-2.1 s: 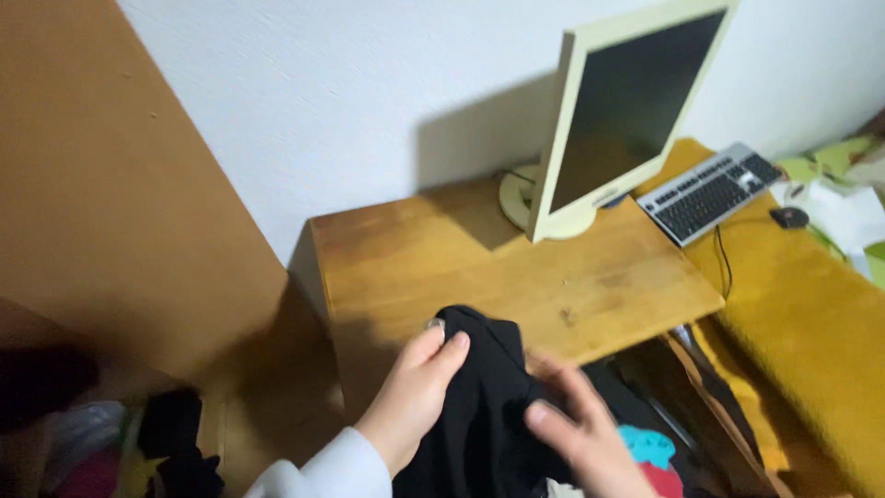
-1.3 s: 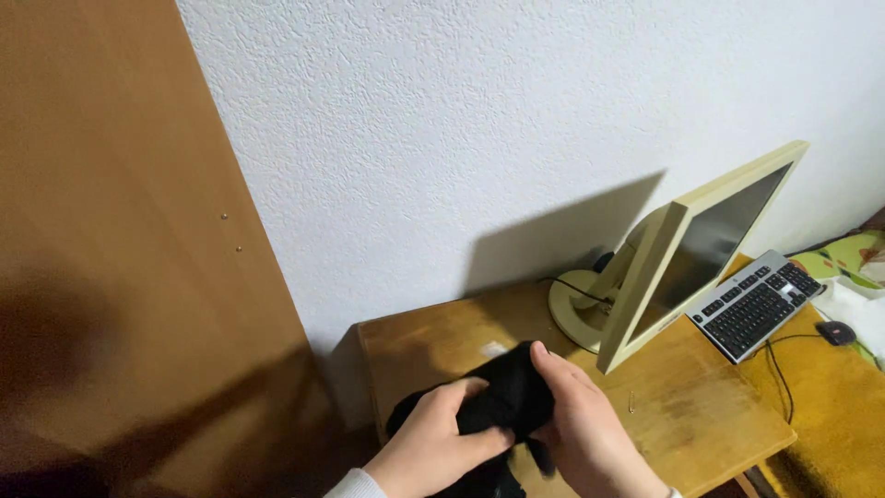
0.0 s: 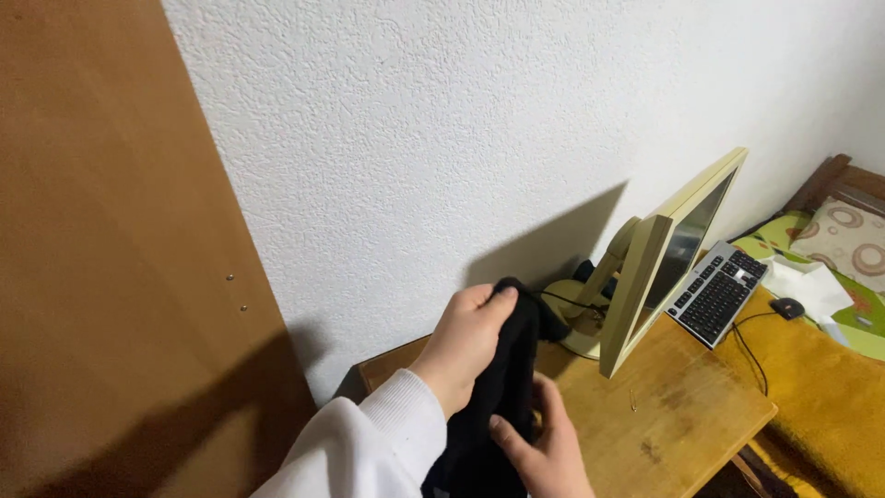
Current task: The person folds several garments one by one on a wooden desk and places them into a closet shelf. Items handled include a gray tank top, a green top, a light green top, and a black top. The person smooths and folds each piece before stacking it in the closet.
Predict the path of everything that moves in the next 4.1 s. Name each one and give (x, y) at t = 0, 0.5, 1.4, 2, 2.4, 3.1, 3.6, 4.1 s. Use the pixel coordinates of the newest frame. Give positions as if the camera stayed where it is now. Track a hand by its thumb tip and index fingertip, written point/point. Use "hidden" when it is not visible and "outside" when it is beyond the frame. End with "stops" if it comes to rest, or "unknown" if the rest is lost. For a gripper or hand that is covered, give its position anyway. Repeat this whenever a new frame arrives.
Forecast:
black top: (498, 387) (500, 388) (502, 424) (550, 420) (512, 415) (494, 399) (512, 372) (482, 389)
left hand: (514, 289)/(510, 316) (495, 291)/(504, 274) (434, 353)/(439, 353) (551, 372)/(554, 374) (490, 349)/(494, 345) (423, 356)/(422, 343) (497, 339)/(495, 352) (466, 292)/(479, 290)
right hand: (494, 419)/(514, 377) (495, 428)/(494, 422) (563, 425)/(557, 427) unknown

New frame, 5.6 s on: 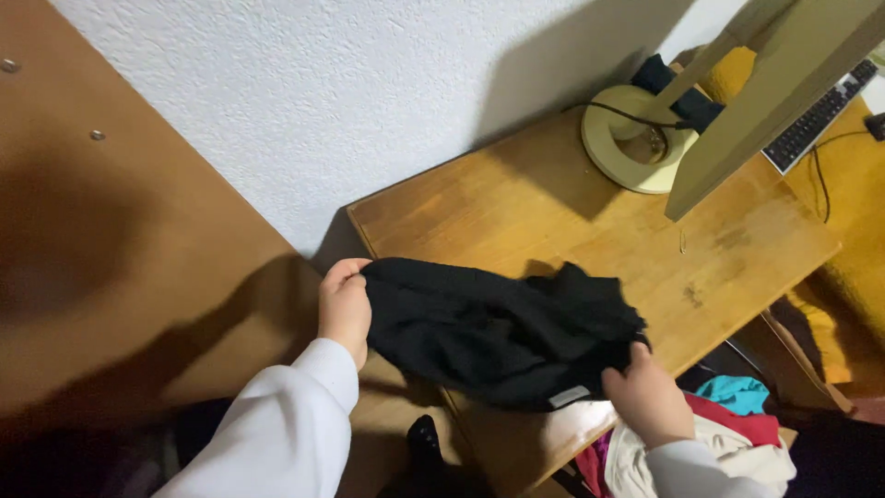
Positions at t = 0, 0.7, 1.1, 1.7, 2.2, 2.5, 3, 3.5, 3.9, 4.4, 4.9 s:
black top: (498, 336) (513, 321) (573, 328) (572, 345) (661, 344) (613, 350) (510, 360) (492, 357) (480, 355) (602, 311) (629, 301)
left hand: (364, 285)/(378, 268) (544, 356)/(553, 349) (575, 332)/(572, 310) (571, 281)/(563, 285) (671, 326)/(667, 318) (697, 289)/(691, 277) (548, 270)/(573, 275) (492, 244)/(514, 242) (425, 263)/(428, 261) (731, 333)/(673, 275) (752, 57)/(730, 88)
right hand: (614, 374)/(622, 372) (600, 340)/(607, 356) (685, 309)/(679, 315) (672, 328)/(661, 308) (756, 299)/(687, 263) (609, 344)/(567, 304) (547, 386)/(530, 378) (520, 408)/(512, 419) (562, 344)/(560, 349) (791, 253)/(765, 253) (629, 305)/(626, 236)

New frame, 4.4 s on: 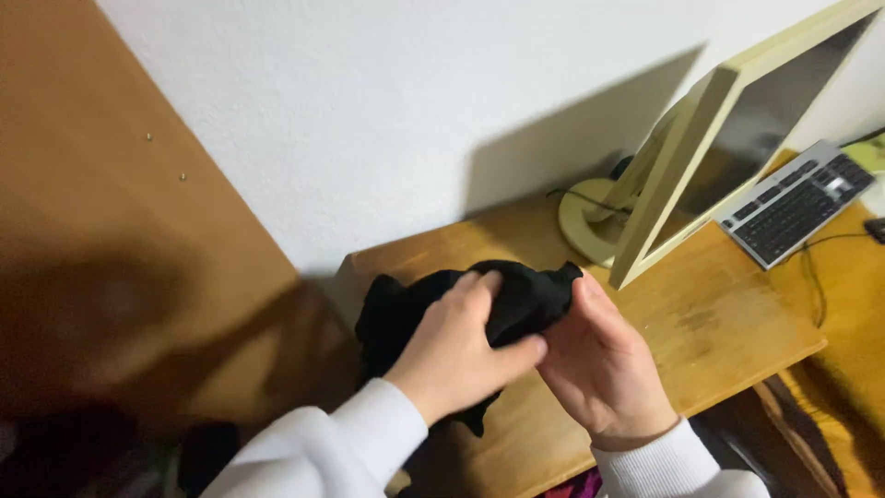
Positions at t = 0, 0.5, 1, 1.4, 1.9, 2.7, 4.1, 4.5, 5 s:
black top: (449, 315) (467, 309) (470, 248) (471, 200) (532, 186) (483, 221) (575, 256) (550, 292) (547, 327)
left hand: (541, 343)/(518, 302) (477, 152)/(471, 167) (272, 80)/(303, 53) (345, 75)/(364, 76) (408, 109)/(440, 95) (345, 35)/(373, 88) (359, 76)/(364, 105) (414, 124)/(422, 130) (415, 173)/(352, 218)
right hand: (576, 284)/(555, 281) (494, 326)/(511, 279) (636, 201)/(662, 166) (755, 88)/(740, 84) (832, 36)/outside (827, 88)/(791, 54) outside (882, 134)/(840, 128) (804, 236)/(793, 212)

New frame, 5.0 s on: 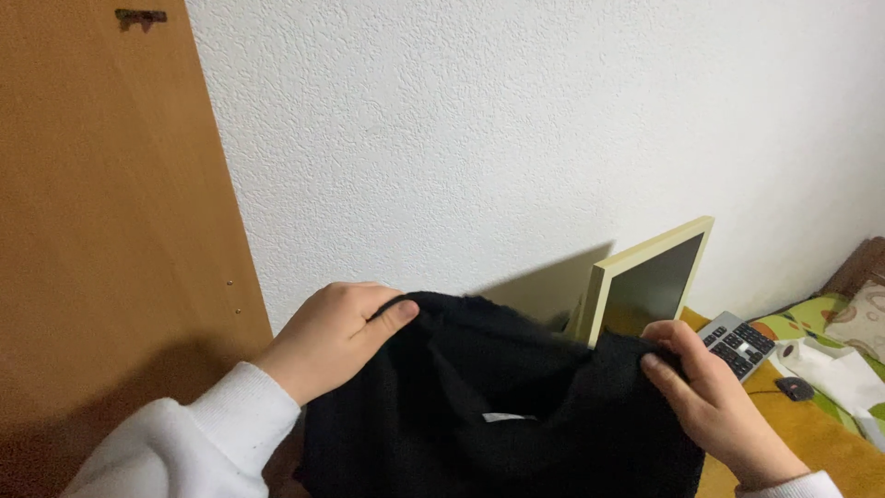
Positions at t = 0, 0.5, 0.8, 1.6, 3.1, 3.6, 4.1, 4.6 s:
black top: (491, 415) (405, 410) (407, 430) (419, 387) (508, 388) (494, 389) (478, 389) (477, 328)
left hand: (414, 308)/(375, 332) (422, 291)/(387, 321) (492, 340)/(466, 352) (357, 277)/(352, 309) (487, 336)/(502, 325) (513, 305)/(514, 316) (411, 332)/(409, 328) (419, 293)/(425, 277)
right hand: (650, 363)/(642, 348) (650, 354)/(635, 358) (465, 424)/(475, 365) (614, 357)/(602, 339) (532, 306)/(516, 297) (531, 400)/(538, 355) (555, 361)/(542, 337) (555, 314)/(540, 294)

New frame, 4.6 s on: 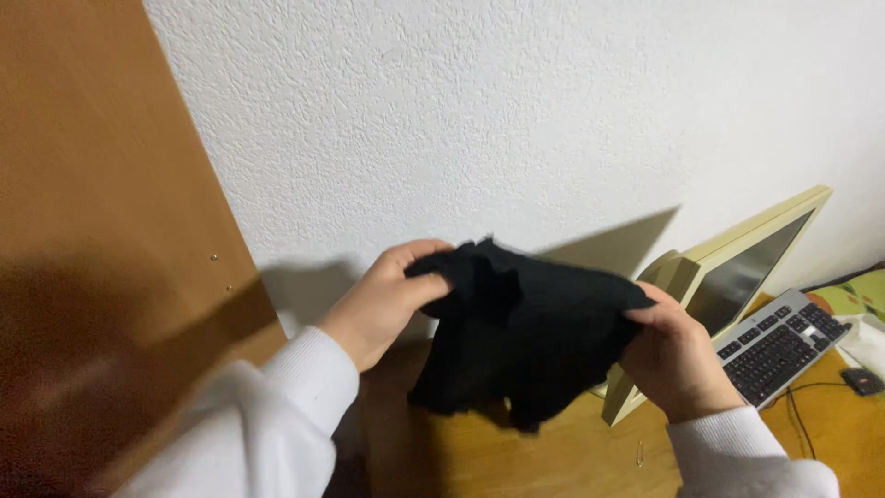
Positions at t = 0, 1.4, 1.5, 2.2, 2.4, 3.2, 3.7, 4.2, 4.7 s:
black top: (523, 332) outside outside outside outside outside outside outside outside
left hand: (451, 287)/(458, 264) outside outside outside outside outside outside outside outside
right hand: (625, 320)/(606, 292) outside outside outside outside outside outside outside outside

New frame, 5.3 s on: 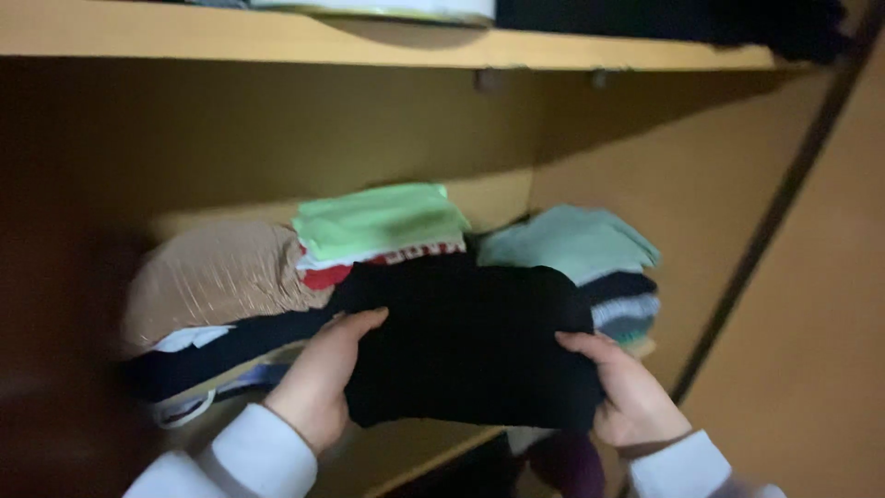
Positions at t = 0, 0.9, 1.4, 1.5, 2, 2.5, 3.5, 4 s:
black top: (467, 346) (383, 188) (391, 207) (385, 209) (377, 218) (386, 217) stops
left hand: (384, 313)/(396, 312) (315, 175)/(306, 187) (374, 183)/(361, 192) (391, 193)/(380, 187) (338, 219)/(321, 215) (400, 241)/(400, 226) (587, 471)/(595, 482) outside
right hand: (557, 339)/(548, 337) (432, 175)/(435, 174) (401, 168)/(408, 151) (386, 181)/(387, 172) (405, 194)/(415, 184) (470, 185)/(483, 192) (655, 459)/(643, 463) outside

